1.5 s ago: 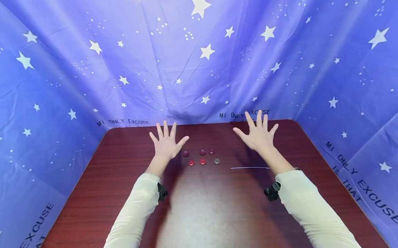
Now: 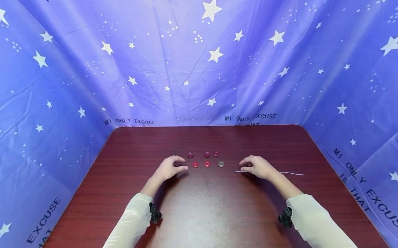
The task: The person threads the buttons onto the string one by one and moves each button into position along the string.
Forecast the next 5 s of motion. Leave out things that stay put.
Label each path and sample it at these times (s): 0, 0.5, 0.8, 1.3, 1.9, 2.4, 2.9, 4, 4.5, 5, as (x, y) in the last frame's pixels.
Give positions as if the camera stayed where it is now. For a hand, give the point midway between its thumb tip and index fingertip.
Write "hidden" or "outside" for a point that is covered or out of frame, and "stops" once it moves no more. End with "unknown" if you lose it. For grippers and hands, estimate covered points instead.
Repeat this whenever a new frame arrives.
thin white string: (280, 172) (280, 172) (280, 172) (270, 173) stops
left hand: (189, 166) (192, 168) (194, 168) (196, 167) (199, 166) (200, 166) (200, 166) (200, 161) (202, 160) (204, 160)
right hand: (244, 168) (240, 172) (240, 173) (240, 174) (240, 173) (239, 171) (238, 169) (237, 166) (235, 163) (233, 163)

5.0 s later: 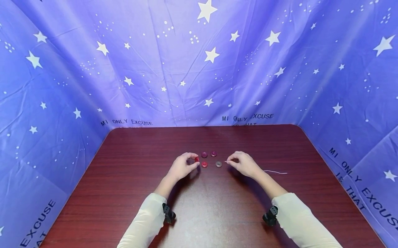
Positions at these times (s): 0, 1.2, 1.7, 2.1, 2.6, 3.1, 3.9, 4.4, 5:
red button: (197, 159) (201, 160) (203, 161) (204, 161) (206, 161) (208, 162) stops
thin white string: (264, 171) (260, 170) (258, 171) (257, 171) (254, 170) (252, 171) (250, 171) stops
left hand: (201, 161) (204, 162) (206, 163) (208, 163) (209, 163) (210, 164) stops
right hand: (230, 163) (225, 163) (224, 164) (222, 164) (219, 164) (217, 165) stops

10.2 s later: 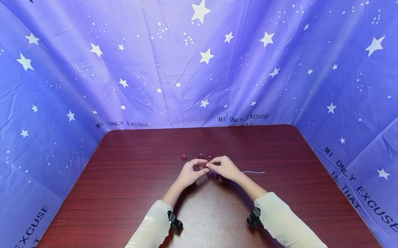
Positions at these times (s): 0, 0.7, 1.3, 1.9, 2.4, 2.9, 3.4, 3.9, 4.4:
red button: (207, 165) (208, 165) (208, 165) (209, 166) (209, 166) (209, 166) (210, 166) (214, 168) (218, 168)
thin white string: (244, 172) (244, 172) (243, 172) (243, 172) (244, 172) (244, 172) (246, 172) (211, 168) (214, 169)
right hand: (209, 166) (212, 165) (212, 165) (212, 165) (212, 169) (210, 169) (212, 170) (217, 171) (220, 171)

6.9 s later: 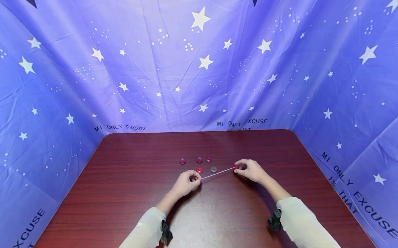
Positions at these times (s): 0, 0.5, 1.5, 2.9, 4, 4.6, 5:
red button: (236, 167) (240, 165) (248, 165) (246, 168) hidden hidden hidden
right hand: (238, 169) (242, 168) (250, 167) (254, 167) (238, 165) (229, 166) (223, 169)

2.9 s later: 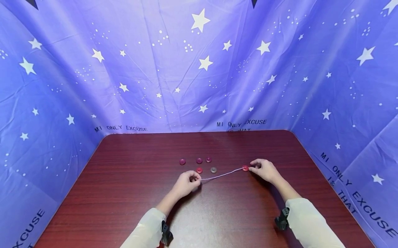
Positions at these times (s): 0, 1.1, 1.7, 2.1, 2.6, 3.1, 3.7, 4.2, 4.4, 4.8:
thin white string: (228, 173) (229, 173) (227, 174) (223, 175) (213, 178) (236, 169) stops
right hand: (254, 167) (237, 165) (229, 167) (223, 170) (215, 173) (211, 175) stops

